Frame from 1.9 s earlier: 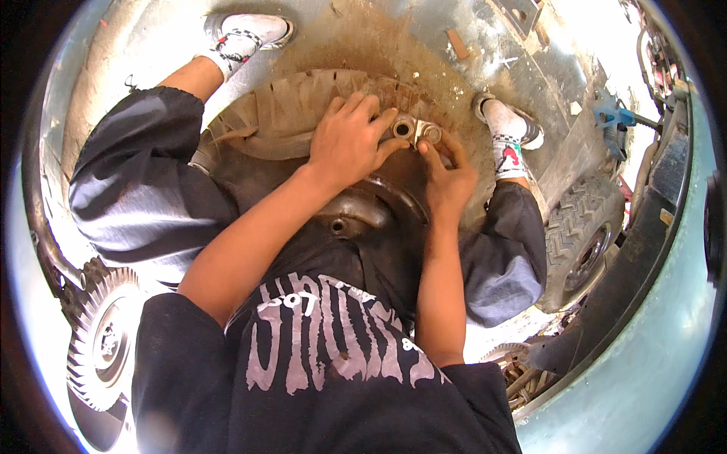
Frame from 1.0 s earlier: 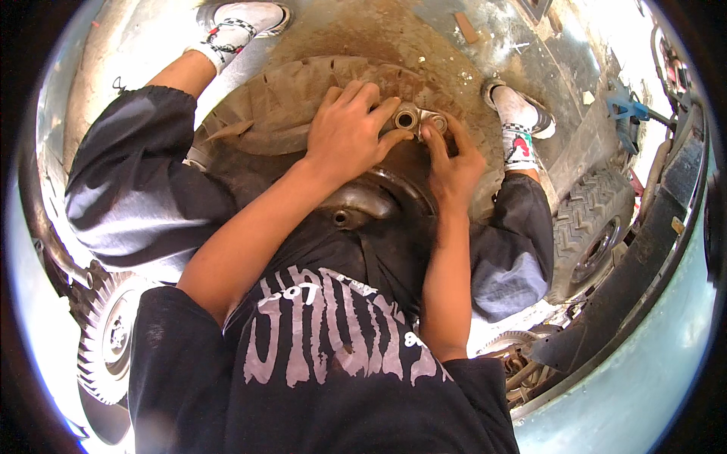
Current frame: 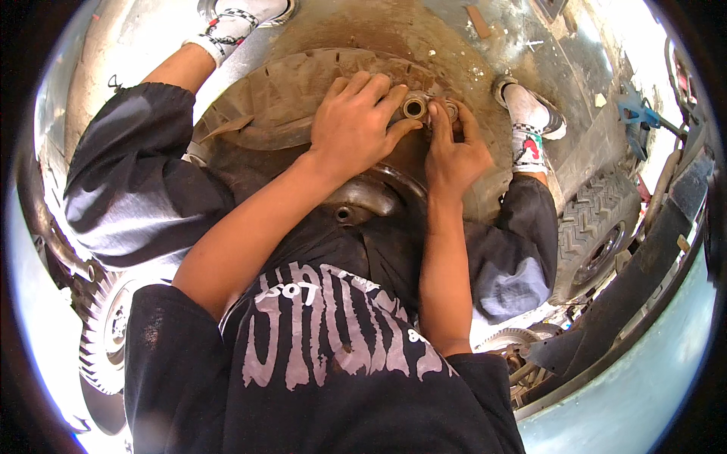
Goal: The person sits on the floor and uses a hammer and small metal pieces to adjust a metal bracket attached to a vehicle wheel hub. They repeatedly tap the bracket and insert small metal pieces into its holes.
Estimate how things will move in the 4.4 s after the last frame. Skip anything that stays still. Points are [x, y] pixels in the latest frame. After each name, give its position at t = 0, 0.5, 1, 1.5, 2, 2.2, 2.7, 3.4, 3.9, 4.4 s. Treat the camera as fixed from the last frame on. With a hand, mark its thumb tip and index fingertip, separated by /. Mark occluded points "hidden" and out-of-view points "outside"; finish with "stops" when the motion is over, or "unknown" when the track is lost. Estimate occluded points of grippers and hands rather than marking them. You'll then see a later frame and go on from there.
brown sandpaper piece: [440, 108] [448, 99] [468, 132] [441, 113] [440, 113] [438, 108] [444, 112] [467, 160] [440, 147] [424, 154]
metal bracket arm with bushing: [415, 108] [413, 104] [410, 107] [410, 108] [408, 108] [409, 107] [411, 105] [418, 135] [407, 154] [407, 154]
left hand: [411, 125]/[406, 88] [415, 124]/[405, 88] [415, 122]/[403, 87] [415, 119]/[403, 87] [415, 122]/[404, 85] [414, 121]/[403, 86] [412, 116]/[401, 80] [399, 136]/[403, 97] [425, 159]/[429, 120] [419, 147]/[417, 125]
right hand: [435, 109]/[453, 100] [451, 95]/[458, 92] [469, 126]/[473, 121] [443, 115]/[451, 110] [440, 116]/[450, 113] [437, 109]/[446, 105] [444, 113]/[453, 113] [473, 145]/[474, 143] [445, 139]/[447, 134] [429, 140]/[432, 133]

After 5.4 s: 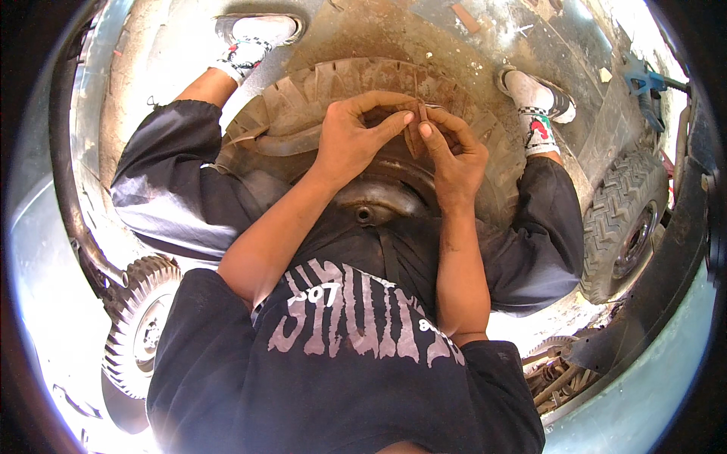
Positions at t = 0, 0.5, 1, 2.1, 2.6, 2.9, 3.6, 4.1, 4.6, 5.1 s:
left hand: [409, 118]/[407, 104] [407, 118]/[395, 105] [411, 115]/[401, 102] [406, 119]/[391, 95] [402, 114]/[387, 107] [407, 123]/[399, 103] [401, 115]/[387, 67] [397, 130]/[404, 120] [396, 118]/[410, 107] [409, 126]/[411, 105]
right hand: [421, 125]/[426, 112] [423, 124]/[427, 114] [423, 128]/[425, 116] [423, 122]/[436, 105] [422, 125]/[430, 114] [419, 131]/[426, 127] [420, 133]/[425, 125] [426, 132]/[441, 120] [434, 133]/[434, 134] [437, 134]/[437, 131]

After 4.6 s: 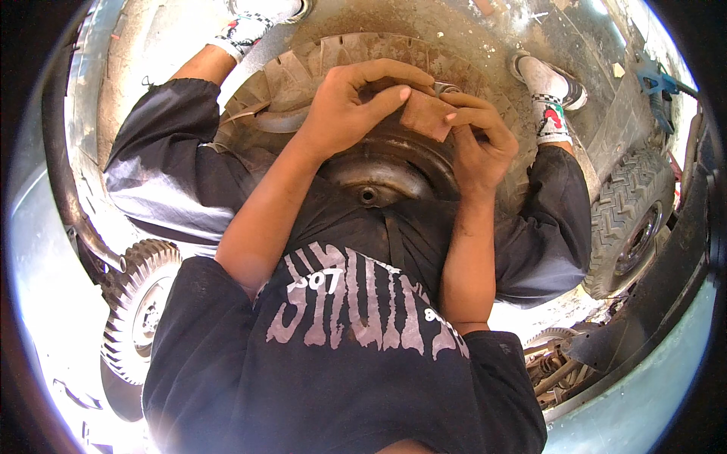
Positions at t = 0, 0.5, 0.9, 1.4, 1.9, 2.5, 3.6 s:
brown sandpaper piece: [427, 116] [432, 116] [437, 105] [433, 100] [434, 103] [430, 116] [430, 101]
left hand: [407, 95]/[422, 84] [421, 104]/[424, 82] [418, 107]/[422, 87] [420, 107]/[422, 83] [414, 103]/[417, 87] [425, 111]/[427, 84] [408, 85]/[413, 69]
right hand: [447, 113]/[447, 114] [450, 114]/[451, 111] [428, 116]/[446, 94] [432, 113]/[447, 99] [431, 115]/[447, 99] [437, 110]/[448, 100] [448, 109]/[444, 97]

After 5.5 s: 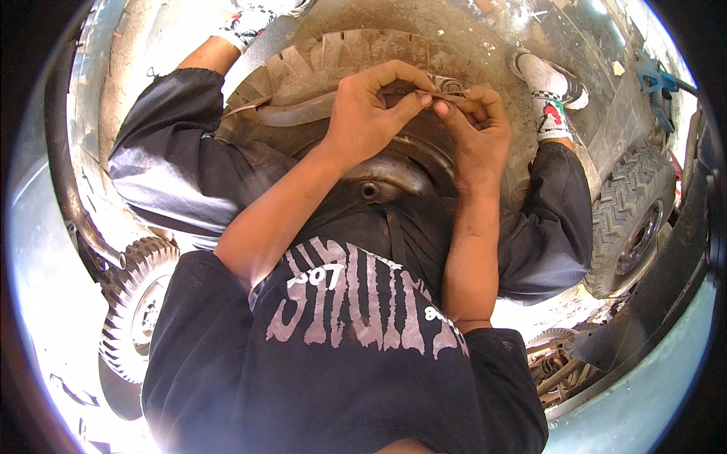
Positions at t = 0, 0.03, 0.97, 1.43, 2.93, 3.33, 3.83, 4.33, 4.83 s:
brown sandpaper piece: [442, 98] [442, 97] [437, 103] [445, 103] [457, 111] [455, 103] [443, 90] [444, 94] [437, 100]
left hand: [427, 99]/[426, 88] [428, 101]/[427, 90] [429, 104]/[431, 91] [432, 102]/[434, 94] [443, 124]/[442, 98] [442, 119]/[444, 94] [430, 89]/[431, 80] [432, 118]/[437, 85] [421, 113]/[428, 87]
right hand: [437, 103]/[457, 93] [438, 104]/[457, 91] [439, 110]/[445, 97] [445, 105]/[450, 88] [462, 115]/[455, 89] [454, 108]/[474, 84] [441, 106]/[452, 94] [446, 108]/[460, 96] [438, 111]/[451, 94]

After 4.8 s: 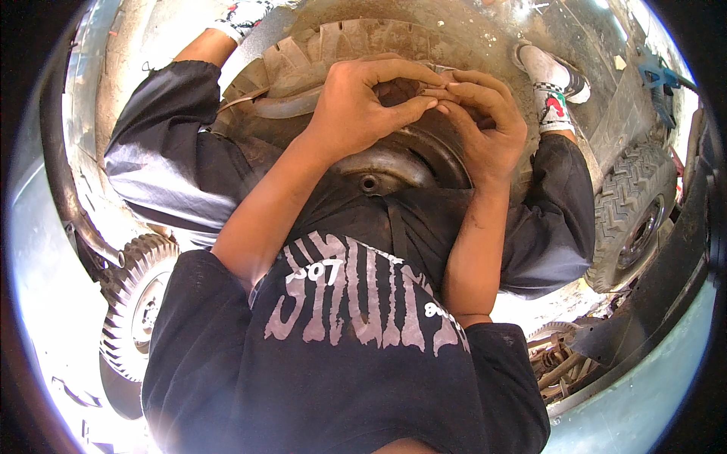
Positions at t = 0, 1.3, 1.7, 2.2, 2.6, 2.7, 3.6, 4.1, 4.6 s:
brown sandpaper piece: [438, 91] [438, 91] [450, 107] [458, 86] [453, 101] [453, 88] [454, 92] [448, 77] [449, 94]
metal bracket arm with bushing: [433, 68] [433, 68] [433, 68] [422, 76] stops
left hand: [422, 104]/[429, 77] [434, 80]/[435, 77] [442, 94]/[444, 79] [431, 98]/[442, 55] [435, 100]/[445, 54] [432, 97]/[441, 51] [428, 89]/[432, 49] [427, 94]/[432, 51] [427, 98]/[431, 58]
right hand: [439, 102]/[453, 84] [442, 100]/[456, 90] [451, 111]/[453, 86] [457, 92]/[468, 78] [450, 110]/[455, 91] [450, 102]/[456, 81] [447, 97]/[462, 86] [449, 79]/[460, 75] [447, 97]/[458, 98]

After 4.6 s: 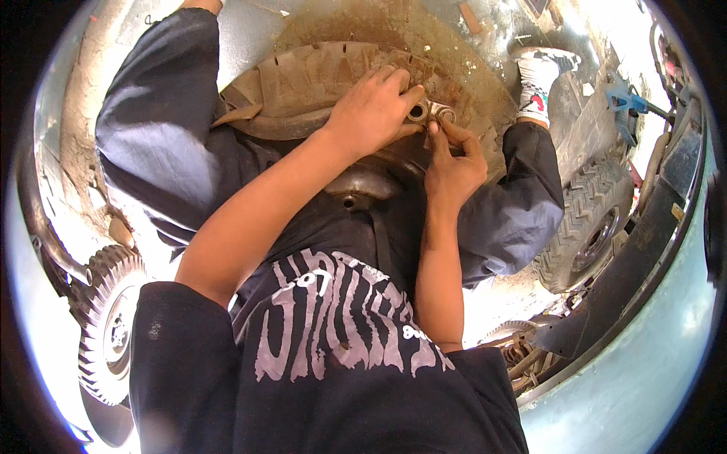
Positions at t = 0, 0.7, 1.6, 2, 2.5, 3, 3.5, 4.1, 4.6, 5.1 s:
brown sandpaper piece: [435, 121] [440, 110] [474, 111] [456, 92] [439, 84] [442, 88] [424, 91] [438, 98] [441, 95] [437, 86]
metal bracket arm with bushing: [418, 111] [416, 109] [421, 112] [434, 125] stops
left hand: [413, 124]/[423, 86] [411, 123]/[423, 85] [427, 124]/[434, 83] [452, 104]/[450, 82] [435, 92]/[435, 71] [428, 79]/[426, 65] [416, 62]/[415, 64] [426, 86]/[428, 78] [432, 87]/[432, 78] [444, 106]/[437, 83]
right hand: [433, 125]/[442, 126] [434, 109]/[443, 115] [489, 103]/[492, 100] [463, 93]/[471, 87] [443, 96]/[458, 81] [460, 93]/[474, 83] [455, 100]/[471, 102] [456, 97]/[471, 101] [460, 95]/[472, 99] [462, 98]/[468, 101]

